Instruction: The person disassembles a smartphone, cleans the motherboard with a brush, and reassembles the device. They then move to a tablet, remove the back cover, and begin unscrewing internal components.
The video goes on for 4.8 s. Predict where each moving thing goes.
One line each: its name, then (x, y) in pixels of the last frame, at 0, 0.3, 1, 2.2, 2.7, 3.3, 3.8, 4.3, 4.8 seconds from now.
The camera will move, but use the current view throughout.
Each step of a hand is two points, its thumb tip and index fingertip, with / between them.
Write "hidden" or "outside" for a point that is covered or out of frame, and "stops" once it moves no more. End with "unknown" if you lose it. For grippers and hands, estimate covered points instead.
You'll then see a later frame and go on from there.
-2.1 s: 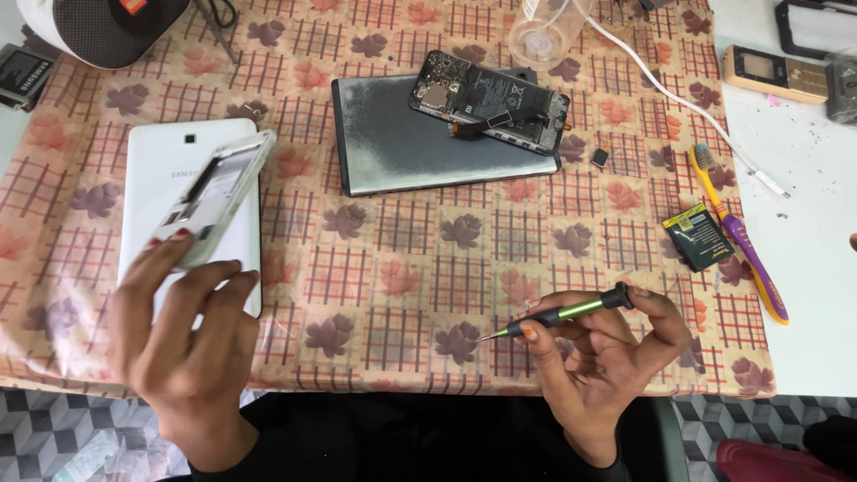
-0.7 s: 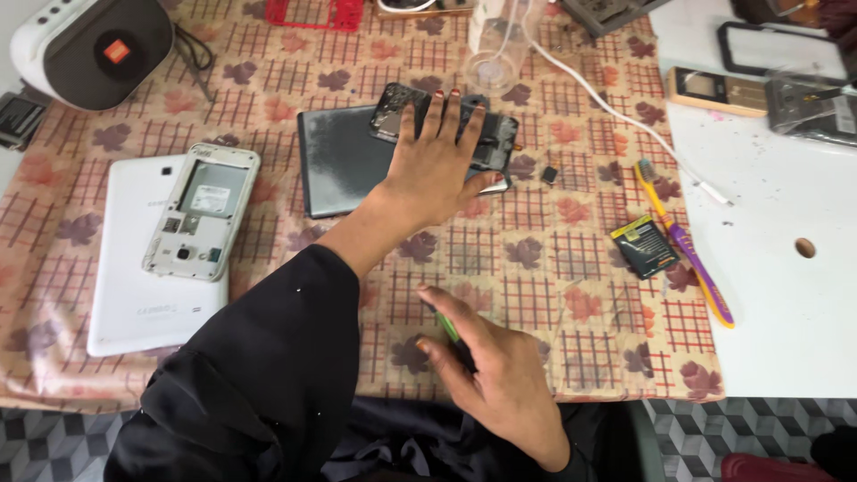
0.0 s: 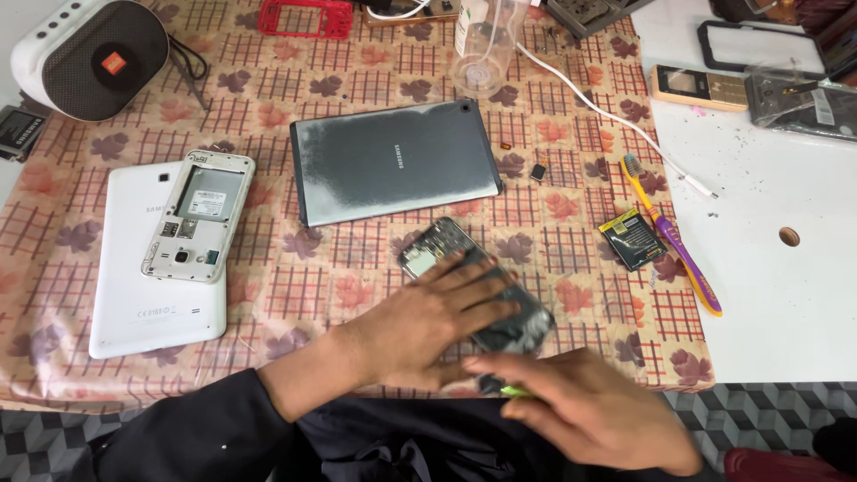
green and black screwdriver: (512, 390) (548, 282) (471, 263) (471, 270) (484, 278) (491, 245) (514, 215) (508, 228) (509, 234)
opened black smartphone: (479, 291) (484, 307) (494, 312) (514, 337) (518, 338) (522, 339) (518, 332) stops
phone motherboard: (434, 250) (447, 264) (443, 264) (467, 292) (473, 296) (481, 292) (472, 258) (442, 207) (439, 189)
left hand: (483, 371)/(512, 301) (445, 249)/(463, 239) (431, 235)/(449, 216) (446, 253)/(457, 239) (452, 272)/(469, 224) (477, 312)/(479, 196) (446, 242)/(434, 153) (427, 209)/(412, 143) (418, 205)/(406, 138)
right hand: (508, 410)/(477, 355) (532, 302)/(520, 259) (471, 278)/(457, 255) (480, 292)/(469, 268) (493, 294)/(487, 279) (488, 268)/(484, 272) (485, 251)/(476, 233) (510, 253)/(496, 214) (537, 366)/(470, 304)

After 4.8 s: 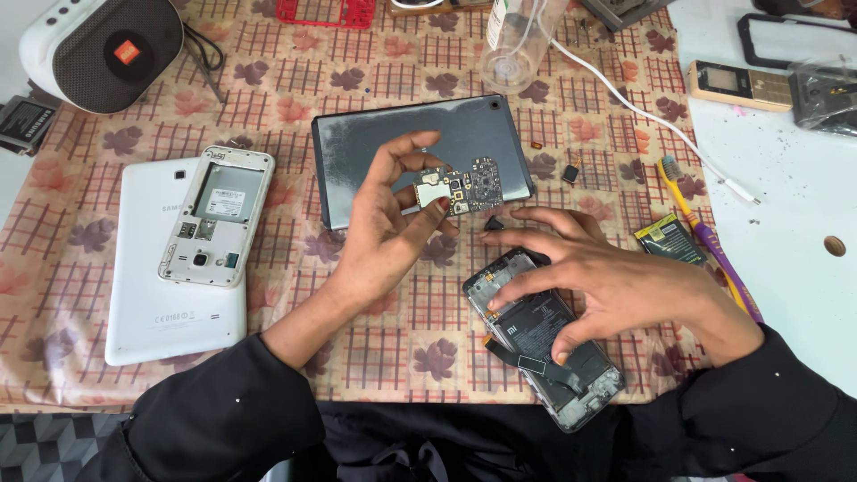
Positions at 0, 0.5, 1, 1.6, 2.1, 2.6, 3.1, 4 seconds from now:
green and black screwdriver: (543, 240) (546, 249) (549, 258) stops
opened black smartphone: (542, 337) (499, 320) (416, 319) (422, 272) stops
phone motherboard: (459, 187) (456, 181) (463, 190) (500, 292) (507, 313) (514, 328) stops
yellow and purple toothbrush: (707, 240) (707, 240) (707, 240) (707, 240) (708, 242) (724, 311) (630, 371) (613, 394)
left hand: (442, 206)/(432, 136) (440, 202)/(427, 133) (444, 208)/(433, 138) (470, 293)/(505, 275) (507, 318)/(515, 298) (495, 361)/(500, 326) stops
right hand: (560, 373)/(492, 307) (499, 344)/(458, 273) (413, 296)/(455, 232) (571, 273)/(563, 242) (723, 279)/(735, 245) (752, 351)/(735, 302) (666, 416)/(642, 371) (640, 420)/(624, 377)

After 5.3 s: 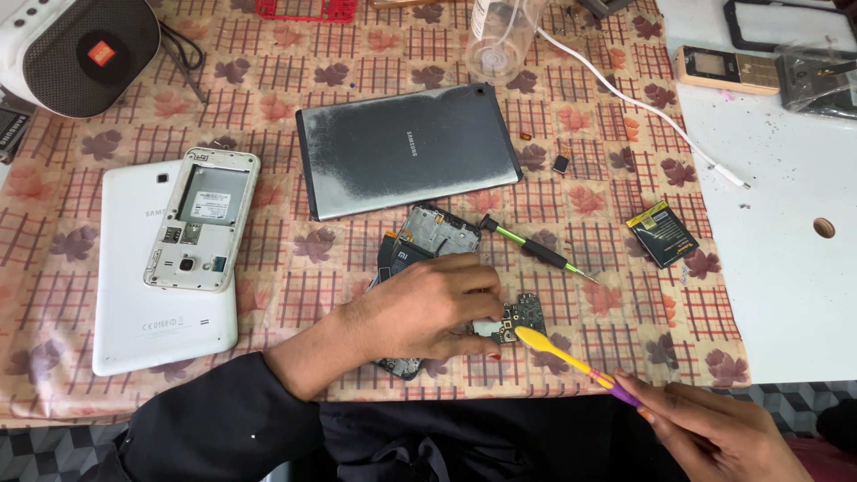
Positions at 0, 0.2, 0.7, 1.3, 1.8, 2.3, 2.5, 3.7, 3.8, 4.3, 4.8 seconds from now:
yellow and purple toothbrush: (619, 390) (598, 370) (604, 372) (631, 380) (605, 387) (572, 388) (606, 392) (593, 346) (588, 351) (591, 340) (588, 360)
left hand: (488, 357)/(491, 318) (488, 355)/(491, 315) (489, 355)/(491, 315) (492, 357)/(494, 313) (474, 358)/(519, 295) (468, 318)/(511, 298) (469, 317)/(514, 297) (484, 361)/(532, 257) (487, 363)/(533, 256) (484, 359)/(538, 264) (465, 352)/(531, 262)
right hand: (648, 420)/(624, 372) (629, 412)/(614, 367) (633, 409)/(619, 360) (661, 415)/(646, 375) (637, 418)/(617, 375) (606, 423)/(582, 380) (633, 424)/(605, 379) (631, 387)/(604, 350) (633, 387)/(602, 346) (645, 378)/(600, 326) (643, 394)/(599, 349)

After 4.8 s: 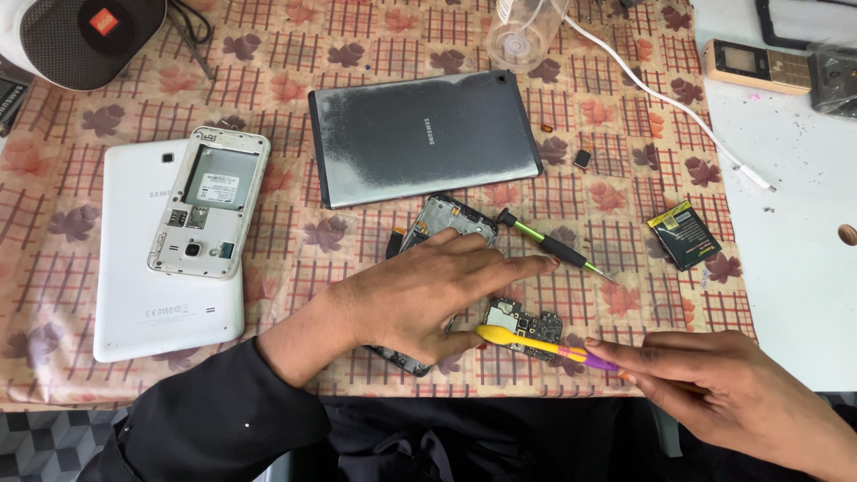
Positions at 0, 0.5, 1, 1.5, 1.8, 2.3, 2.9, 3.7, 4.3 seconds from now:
phone motherboard: (524, 329) (534, 329) (558, 331) (547, 336) (542, 336) (541, 333) (540, 335) (528, 342) (528, 342)
yellow and purple toothbrush: (596, 360) (595, 361) (654, 394) (618, 402) (624, 390) (641, 360) (659, 346) (662, 329) (614, 316)
left hand: (473, 348)/(546, 259) (491, 356)/(548, 263) (513, 385)/(565, 283) (523, 380)/(546, 294) (515, 374)/(520, 284) (509, 371)/(516, 282) (510, 369)/(517, 288) (575, 481)/(589, 453) outside
right hand: (648, 396)/(606, 349) (639, 393)/(606, 352) (697, 416)/(659, 376) (652, 429)/(627, 391) (667, 423)/(637, 378) (689, 393)/(658, 349) (695, 361)/(666, 329) (689, 345)/(675, 314) (639, 338)/(628, 303)

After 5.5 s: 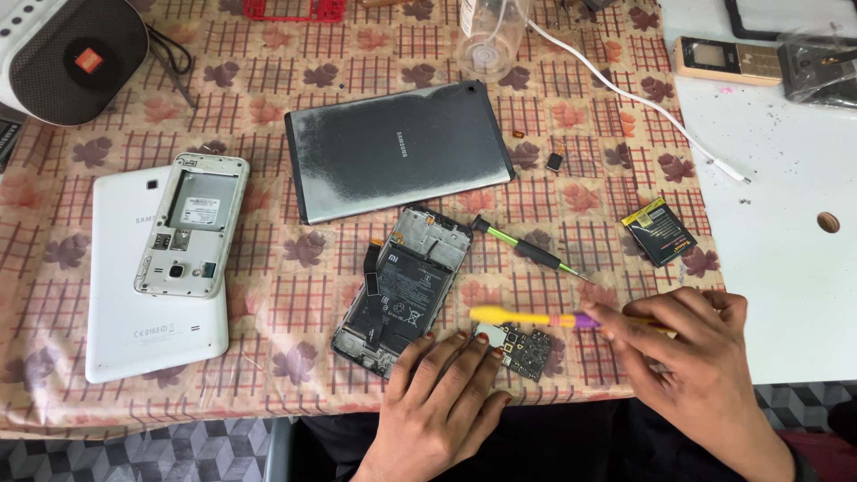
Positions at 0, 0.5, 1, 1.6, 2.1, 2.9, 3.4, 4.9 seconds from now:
yellow and purple toothbrush: (584, 321) (631, 336) (631, 338) (639, 347) (652, 345) (654, 335) (619, 368) (610, 361)
left hand: (502, 393)/(492, 353) (509, 411)/(490, 355) (508, 407)/(490, 354) (504, 394)/(491, 354) stops
right hand: (617, 336)/(603, 308) (658, 348)/(649, 325) (664, 362)/(650, 330) (673, 374)/(658, 342) (687, 374)/(668, 335) (687, 370)/(680, 348) (653, 396)/(638, 360) (653, 393)/(631, 352)

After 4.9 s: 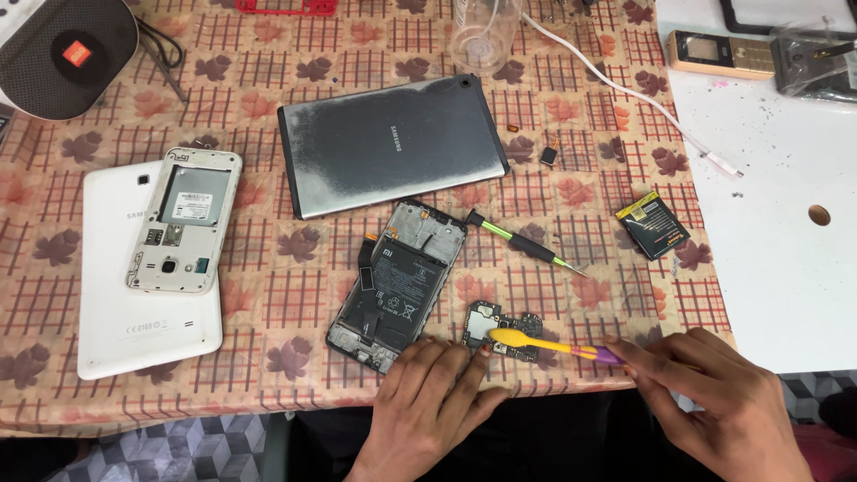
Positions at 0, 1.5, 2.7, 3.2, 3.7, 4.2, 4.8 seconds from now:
yellow and purple toothbrush: (605, 355) (578, 353) (582, 356) (593, 331) (580, 322) (587, 337) (617, 368)
right hand: (647, 386)/(626, 346) (617, 381)/(589, 344) (627, 375)/(607, 347) (641, 358)/(619, 324) (616, 350)/(603, 314) (631, 368)/(608, 329) (656, 394)/(632, 359)

